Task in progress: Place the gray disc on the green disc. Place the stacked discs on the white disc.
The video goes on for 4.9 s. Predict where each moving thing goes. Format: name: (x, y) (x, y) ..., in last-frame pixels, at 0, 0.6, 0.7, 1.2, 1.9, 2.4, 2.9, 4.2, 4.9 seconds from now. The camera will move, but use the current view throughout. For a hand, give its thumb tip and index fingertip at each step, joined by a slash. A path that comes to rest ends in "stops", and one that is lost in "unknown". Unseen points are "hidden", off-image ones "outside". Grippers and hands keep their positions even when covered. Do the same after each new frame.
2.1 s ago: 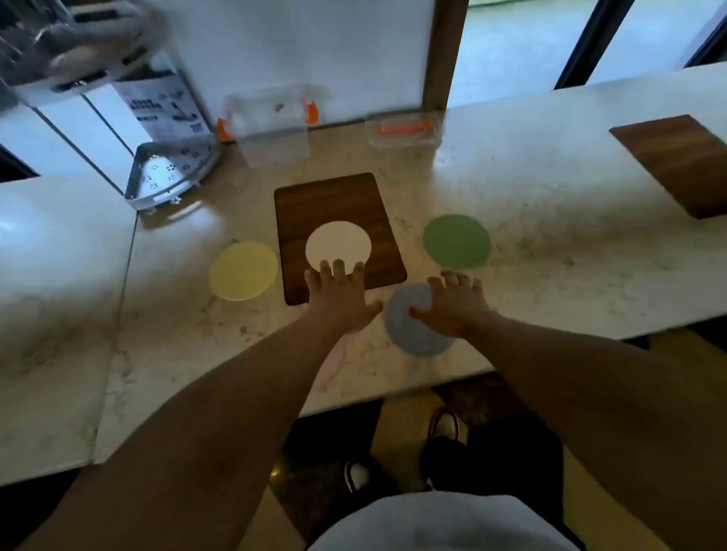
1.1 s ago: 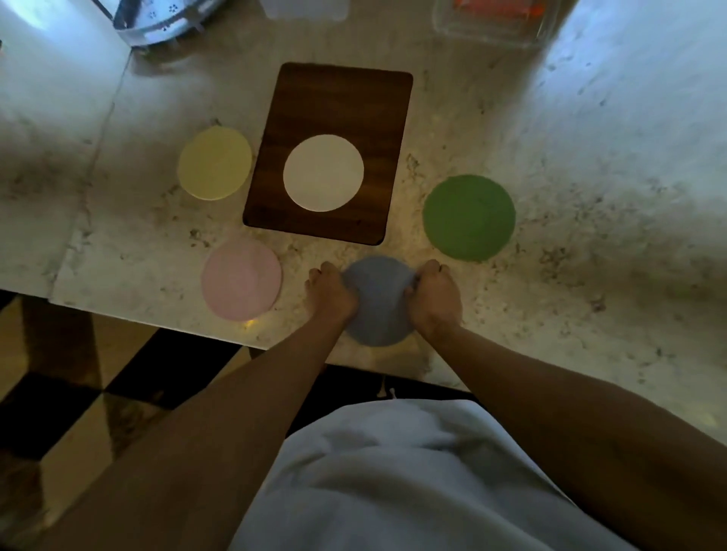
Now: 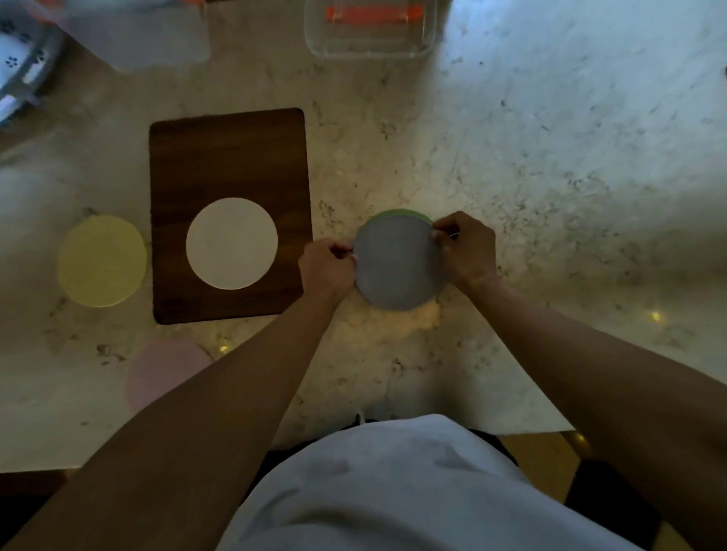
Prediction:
gray disc: (399, 262) (398, 257) (398, 256) (397, 255) (398, 257) (382, 264) (259, 262) (223, 243) (212, 246)
left hand: (355, 256)/(353, 252) (354, 250)/(350, 241) (354, 249)/(352, 241) (353, 249)/(354, 244) (354, 246)/(354, 258) (340, 263)/(339, 264) (215, 258)/(216, 258) (181, 243)/(180, 243) (178, 249)/(176, 246)
right hand: (438, 230)/(436, 226) (435, 223)/(433, 221) (435, 222)/(431, 221) (436, 223)/(433, 220) (440, 239)/(435, 252) (424, 245)/(428, 235) (308, 237)/(310, 232) (268, 219)/(270, 216) (259, 224)/(260, 238)

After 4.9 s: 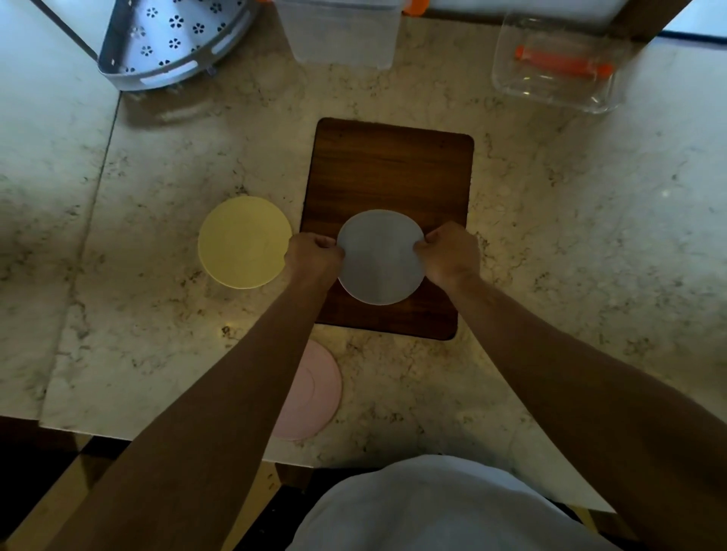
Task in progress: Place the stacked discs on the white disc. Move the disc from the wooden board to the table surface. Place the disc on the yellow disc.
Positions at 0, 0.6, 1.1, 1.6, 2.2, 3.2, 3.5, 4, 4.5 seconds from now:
gray disc: (382, 257) (385, 322) (331, 411) (290, 397) (289, 393) (287, 394) (288, 397) (261, 359) (222, 251)
left hand: (339, 250)/(339, 247) (340, 325)/(341, 327) (285, 433)/(283, 427) (240, 419)/(245, 409) (238, 399)/(247, 398) (238, 398)/(238, 415) (237, 379)/(236, 404) (220, 335)/(213, 358) (189, 225)/(164, 242)
right hand: (424, 243)/(426, 258) (432, 297)/(432, 310) (369, 378)/(373, 380) (335, 367)/(329, 363) (336, 367)/(337, 362) (337, 368)/(338, 388) (330, 368)/(335, 392) (299, 337)/(308, 355) (261, 240)/(266, 257)

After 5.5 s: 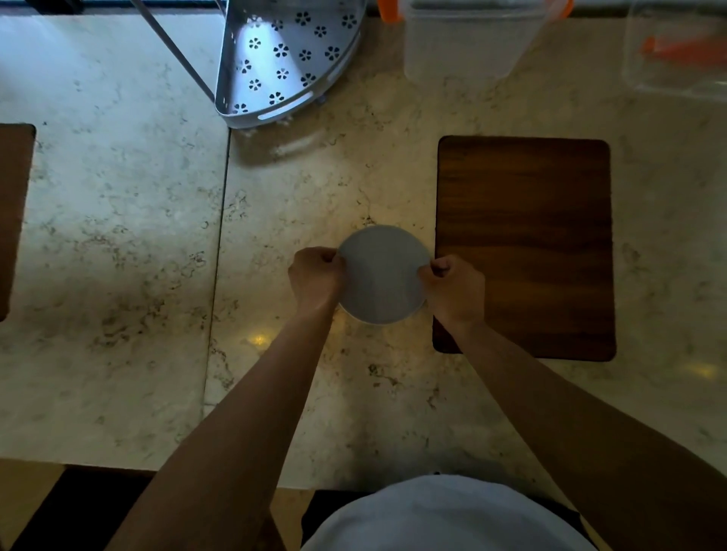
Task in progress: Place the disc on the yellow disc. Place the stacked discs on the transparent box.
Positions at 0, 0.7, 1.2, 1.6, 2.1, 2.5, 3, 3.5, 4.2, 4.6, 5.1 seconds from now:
gray disc: (383, 274) (383, 274) (383, 275) (382, 275) (420, 307) (484, 320) (519, 292) (521, 121) outside outside outside
left hand: (335, 261)/(342, 263) (336, 267)/(342, 284) (340, 263)/(350, 280) (345, 256)/(336, 255) (381, 279)/(379, 290) (439, 296)/(442, 301) (476, 266)/(462, 260) (480, 86)/(468, 84) outside outside outside
right hand: (423, 265)/(426, 274) (430, 265)/(430, 279) (432, 261)/(429, 278) (419, 260)/(421, 269) (463, 290)/(459, 314) (525, 297)/(516, 293) (560, 260)/(559, 264) (568, 108)/(580, 118) outside outside outside

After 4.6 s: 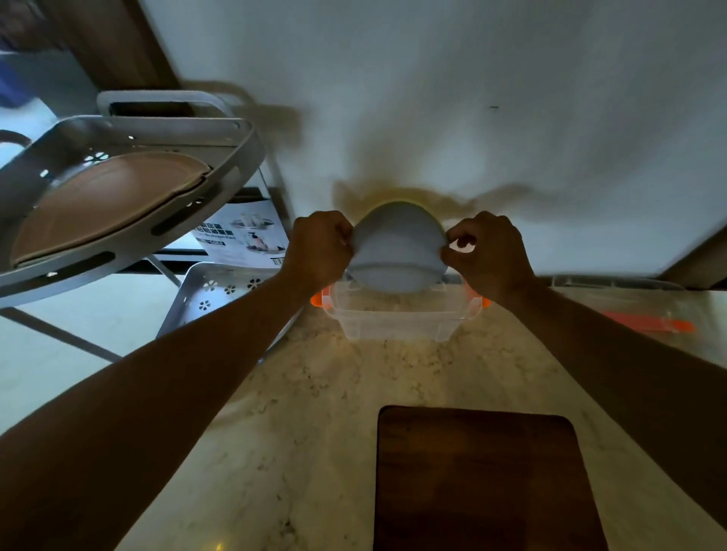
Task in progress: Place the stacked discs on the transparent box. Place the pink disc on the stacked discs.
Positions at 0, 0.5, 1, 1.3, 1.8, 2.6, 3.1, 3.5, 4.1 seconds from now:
gray disc: (396, 247) (400, 258) (398, 264) (397, 263) (398, 262) (379, 267) stops
yellow disc: (398, 200) (401, 219) (398, 225) (397, 223) (398, 222) (384, 224) stops
pink "Exquisite" disc with dark disc backing: (108, 202) (108, 202) (108, 202) (108, 202) (108, 202) (108, 202) (108, 202) (119, 188) (130, 169)
left hand: (347, 251)/(352, 241) (350, 259)/(356, 250) (346, 262)/(351, 255) (351, 256)/(353, 248) (356, 250)/(353, 239) (309, 276)/(296, 237) outside (68, 247)/(48, 204) (34, 209)/(61, 197)
right hand: (441, 251)/(446, 245) (441, 258)/(446, 250) (439, 256)/(441, 248) (439, 252)/(443, 242) (440, 253)/(444, 239) (386, 253)/(413, 199) (123, 280)/(212, 216) (102, 206)/(138, 251) (93, 194)/(99, 206)

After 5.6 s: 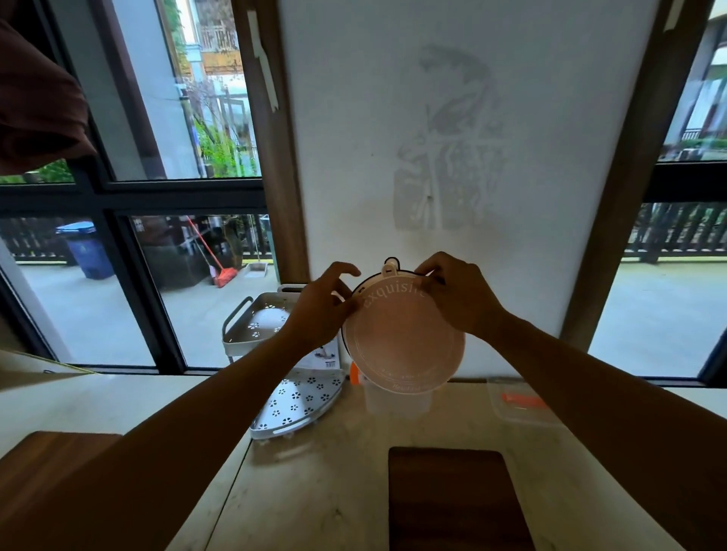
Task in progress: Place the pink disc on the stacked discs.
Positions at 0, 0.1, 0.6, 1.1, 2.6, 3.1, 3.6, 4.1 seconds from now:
pink "Exquisite" disc with dark disc backing: (403, 333) (410, 327) (417, 332) (407, 332) (387, 325) (402, 330) (395, 352) (395, 362)
left hand: (362, 299)/(362, 280) (372, 295)/(370, 285) (380, 302)/(370, 299) (369, 305)/(363, 299) (372, 291)/(372, 291) (376, 333)/(375, 318) (369, 339)/(370, 337) (373, 349)/(375, 347)
right hand: (418, 275)/(418, 275) (425, 271)/(422, 270) (427, 273)/(421, 273) (423, 280)/(416, 281) (420, 316)/(425, 319) (421, 310)/(419, 314) (413, 332)/(412, 334) (413, 347)/(413, 347)

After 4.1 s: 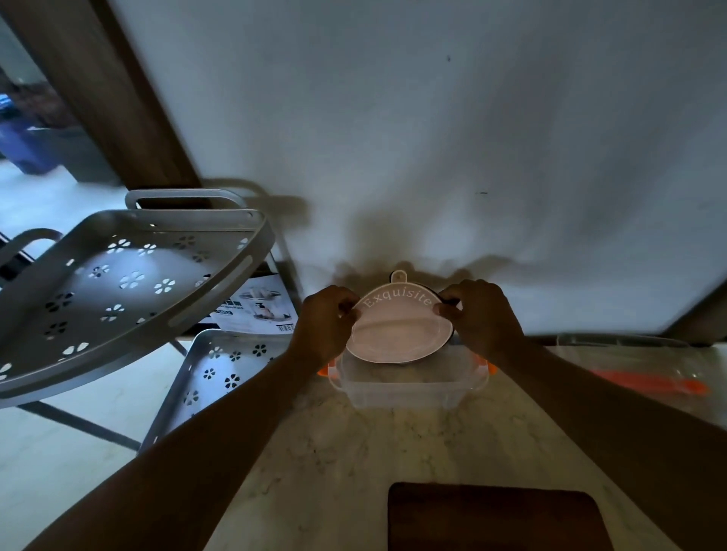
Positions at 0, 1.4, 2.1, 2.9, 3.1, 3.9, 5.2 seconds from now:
left hand: (357, 310)/(360, 305) (367, 310)/(365, 295) (368, 314)/(371, 300) (368, 308)/(366, 306) (369, 304)/(367, 303) (374, 323)/(369, 309) (365, 310)/(366, 301)
right hand: (436, 304)/(434, 301) (430, 313)/(435, 293) (431, 319)/(432, 306) (423, 325)/(428, 309) (428, 317)/(431, 304) stops

